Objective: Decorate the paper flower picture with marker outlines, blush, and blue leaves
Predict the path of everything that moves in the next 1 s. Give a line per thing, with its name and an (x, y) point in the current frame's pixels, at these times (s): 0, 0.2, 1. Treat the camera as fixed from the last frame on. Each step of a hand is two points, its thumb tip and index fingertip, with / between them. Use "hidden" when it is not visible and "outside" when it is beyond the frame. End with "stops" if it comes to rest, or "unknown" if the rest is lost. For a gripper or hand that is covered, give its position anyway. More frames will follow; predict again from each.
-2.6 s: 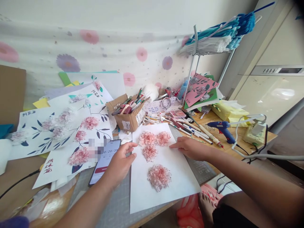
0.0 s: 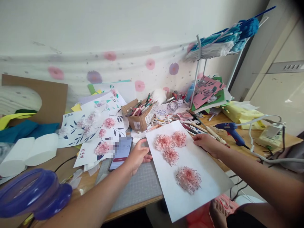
white paper picture with pink flowers: (183, 166) (178, 162) (172, 163)
left hand: (150, 144)/(150, 143) (147, 145)/(147, 144) (146, 155)/(148, 150)
right hand: (190, 140)/(189, 142) (187, 138)/(186, 140) (183, 141)/(182, 141)

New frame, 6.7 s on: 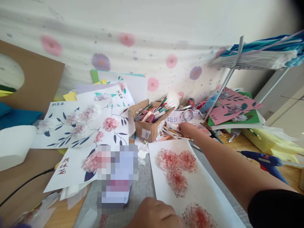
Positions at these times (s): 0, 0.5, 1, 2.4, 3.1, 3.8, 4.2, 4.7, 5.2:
white paper picture with pink flowers: (188, 189) (188, 189) (188, 189) (188, 189) (169, 213) (174, 213) stops
white marker with blue ends: hidden hidden (226, 182) (165, 159) (186, 172) (222, 161) (214, 163) (212, 160) (212, 156)
left hand: outside (174, 226)/(184, 227) (179, 222)/(183, 201) (167, 179)/(163, 180) (172, 190)/(165, 203) (158, 183)/(153, 194) (155, 184)/(145, 196) stops
right hand: (178, 132)/(179, 129) (210, 133)/(210, 132) (239, 168)/(237, 174) (190, 142)/(189, 138) (202, 170)/(198, 160) (213, 160)/(217, 162) (203, 162)/(208, 164) (201, 157)/(206, 161) (202, 153)/(207, 156)

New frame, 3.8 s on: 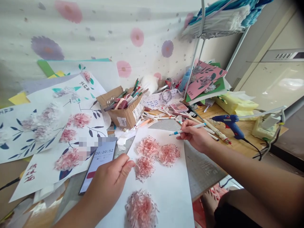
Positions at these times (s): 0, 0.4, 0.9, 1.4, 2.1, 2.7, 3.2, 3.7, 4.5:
white marker with blue ends: (189, 129) (185, 134) (184, 131) (184, 128) (167, 131) (185, 125) (176, 183) (176, 194) (207, 174)
left hand: (131, 162)/(128, 173) (131, 164)/(123, 177) (130, 164)/(122, 178) (131, 165)/(123, 177) (129, 164)/(123, 177) (130, 164)/(123, 177) stops
right hand: (182, 131)/(186, 131) (176, 135)/(181, 136) (174, 132)/(179, 133) (176, 128)/(181, 129) (159, 135)/(162, 135) (175, 123)/(177, 127) (171, 187)/(168, 187) (172, 195)/(170, 197) (195, 174)/(194, 173)

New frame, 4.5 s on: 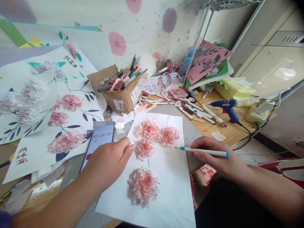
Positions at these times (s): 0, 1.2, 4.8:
white marker with blue ends: (204, 151) (204, 149) (213, 145)
left hand: (131, 146)/(124, 155) outside unknown
right hand: (193, 151)/(192, 152) (197, 158)/(189, 148) (200, 146)/(199, 148)

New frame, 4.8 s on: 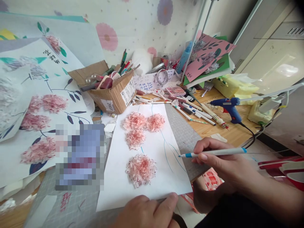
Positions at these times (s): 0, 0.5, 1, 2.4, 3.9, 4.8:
white marker with blue ends: (214, 153) (206, 151) (212, 161) (222, 173) (221, 173) (219, 170)
right hand: (198, 154)/(197, 155) (187, 149)/(182, 148) (188, 156)/(193, 161) (194, 174)/(201, 179) (195, 175)/(200, 180) (193, 171)/(199, 176)

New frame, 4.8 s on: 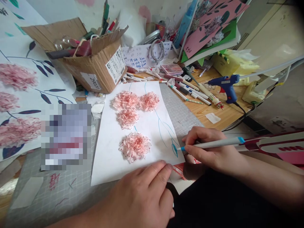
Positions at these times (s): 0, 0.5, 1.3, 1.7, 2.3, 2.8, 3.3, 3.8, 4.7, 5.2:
white marker with blue ends: (211, 144) (212, 143) (208, 144) (210, 145) (212, 144) (212, 149) (212, 146) (213, 148) (211, 141) (208, 138)
left hand: (169, 199)/(168, 191) (169, 199)/(163, 195) (167, 194)/(164, 193) (172, 200)/(162, 194) (169, 200)/(166, 194) (168, 197)/(167, 192) stops
right hand: (186, 147)/(191, 151) (185, 146)/(191, 150) (185, 145)/(190, 149) (184, 148)/(190, 152) (186, 148)/(192, 152) (188, 155)/(194, 158) (186, 151)/(192, 155) (188, 153)/(194, 157) (188, 144)/(192, 149) (184, 140)/(189, 143)

